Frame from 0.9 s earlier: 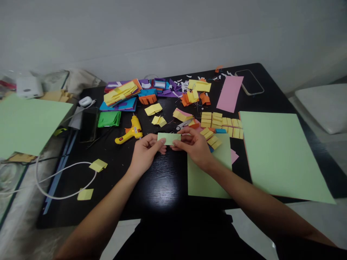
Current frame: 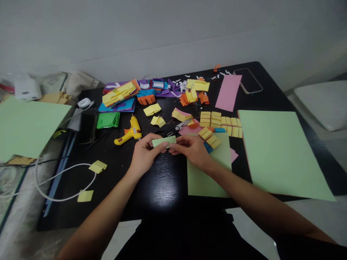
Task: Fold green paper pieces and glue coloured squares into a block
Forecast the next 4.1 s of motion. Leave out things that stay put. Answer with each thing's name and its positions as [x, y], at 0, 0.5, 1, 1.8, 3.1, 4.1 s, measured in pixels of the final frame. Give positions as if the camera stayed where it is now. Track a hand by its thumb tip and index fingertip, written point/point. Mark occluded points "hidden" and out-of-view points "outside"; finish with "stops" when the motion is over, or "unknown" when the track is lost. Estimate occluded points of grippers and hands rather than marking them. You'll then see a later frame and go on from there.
folded light green paper strip: [164, 142] [161, 147] [162, 153] [169, 138] [169, 137] [164, 140]
left hand: [169, 143]/[164, 143] [171, 147]/[170, 145] [171, 146]/[169, 148] [164, 139]/[160, 140] [163, 138]/[161, 128] [165, 140]/[159, 146]
right hand: [168, 147]/[170, 145] [164, 153]/[168, 152] [164, 154]/[168, 153] [172, 140]/[178, 134] [170, 144]/[173, 133] [169, 143]/[172, 144]

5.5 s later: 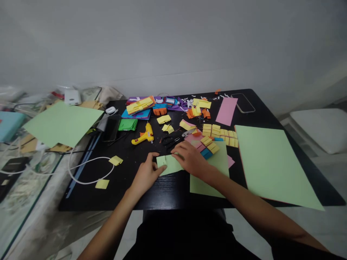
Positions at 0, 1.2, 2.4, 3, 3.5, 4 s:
yellow hot glue gun: [145, 135] [147, 136] [140, 154] [138, 161] [146, 146] [147, 145]
left hand: [166, 166]/[160, 158] [141, 144]/[143, 134] [141, 160]/[139, 158] [139, 163]/[137, 162] [142, 153]/[143, 145] [158, 162]/[154, 159]
right hand: [172, 154]/[170, 156] [169, 164]/[167, 164] [169, 165]/[162, 161] [169, 165]/[161, 158] [168, 167]/[166, 163] [170, 169]/[169, 161]

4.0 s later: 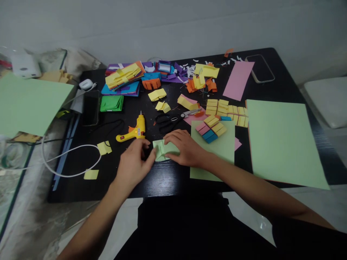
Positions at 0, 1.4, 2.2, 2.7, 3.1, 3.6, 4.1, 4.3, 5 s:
folded light green paper strip: [163, 150] [161, 141] [161, 143] [159, 149] [162, 151] [165, 150] [166, 148] [166, 146] [161, 153]
left hand: [151, 148]/[147, 145] [147, 146]/[141, 136] [150, 145]/[146, 138] [149, 146]/[155, 139] [154, 148]/[158, 145] [153, 148]/[153, 148] [151, 145]/[150, 145] [151, 145]/[149, 145] [154, 144]/[156, 144]
right hand: [166, 154]/[164, 146] [173, 141]/[172, 124] [174, 139]/[170, 128] [168, 147]/[164, 146] [167, 152]/[163, 152] [168, 151]/[161, 140] [170, 147]/[164, 136] [171, 143]/[166, 134] [165, 156]/[159, 153]

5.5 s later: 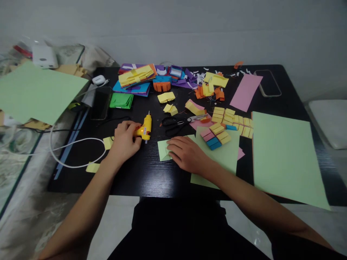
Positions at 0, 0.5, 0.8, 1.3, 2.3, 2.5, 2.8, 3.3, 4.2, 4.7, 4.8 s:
yellow hot glue gun: [144, 129] [134, 147] [141, 151] [144, 149] [141, 157] [142, 160] [144, 159] [145, 159] [134, 162] [127, 167] [125, 169]
left hand: [137, 137]/[140, 126] [136, 151]/[135, 150] [142, 155]/[138, 159] [146, 152]/[140, 157] [143, 162]/[139, 162] [144, 163]/[138, 168] [147, 164]/[138, 168] [148, 164]/[138, 168] [137, 166]/[128, 170] [133, 170]/[127, 174] [130, 170]/[124, 175]
right hand: [169, 153]/[167, 151] [169, 153]/[163, 143] [169, 153]/[161, 142] [168, 153]/[162, 142] [168, 153]/[162, 146] [168, 159]/[162, 146] [170, 161]/[163, 146] [167, 168]/[163, 145] [165, 154]/[163, 144] [165, 152]/[169, 146] [166, 150]/[171, 146]

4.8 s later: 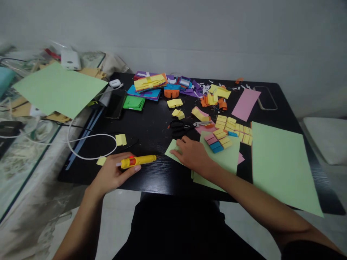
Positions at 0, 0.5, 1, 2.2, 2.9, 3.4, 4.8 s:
folded light green paper strip: [172, 150] [170, 152] [172, 150] [170, 154] [169, 155] [169, 155] [166, 154]
yellow hot glue gun: [138, 161] [134, 161] [135, 157] [137, 153] [147, 151] [147, 150] [143, 156]
left hand: [140, 164]/[133, 169] [136, 164]/[132, 168] [138, 162]/[134, 164] [140, 158]/[135, 161] [151, 155]/[144, 158] [152, 153]/[144, 157] [145, 160]/[140, 162]
right hand: [172, 150]/[177, 147] [172, 160]/[168, 152] [170, 168]/[168, 151] [175, 151]/[173, 151] [172, 149]/[165, 147] [172, 150]/[167, 138] [166, 152]/[161, 146]

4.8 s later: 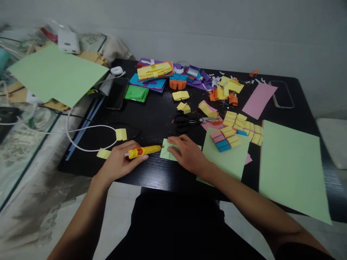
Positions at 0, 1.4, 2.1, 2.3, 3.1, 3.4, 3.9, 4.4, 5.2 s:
folded light green paper strip: [169, 150] [168, 150] [168, 150] [170, 149] [183, 151] stops
yellow hot glue gun: [144, 151] [141, 156] [133, 133] [143, 124] [146, 127] stops
block of yellow, pink and blue squares: [225, 139] [225, 139] [225, 139] [225, 139] [225, 139] [225, 139] [225, 139] [224, 139] [184, 156]
left hand: [147, 155]/[142, 156] [145, 160]/[138, 162] [134, 139]/[133, 135] [141, 130]/[143, 121] [169, 157]/[177, 142] [169, 156]/[174, 142] [170, 155]/[173, 142] [159, 148]/[161, 143] [182, 169]/[188, 147]
right hand: [169, 148]/[164, 141] [167, 154]/[164, 141] [166, 152]/[164, 141] [167, 152]/[165, 141] [196, 158]/[189, 144] [195, 158]/[189, 144] [206, 151]/[201, 140] [224, 142]/[231, 127] [180, 161]/[192, 145]

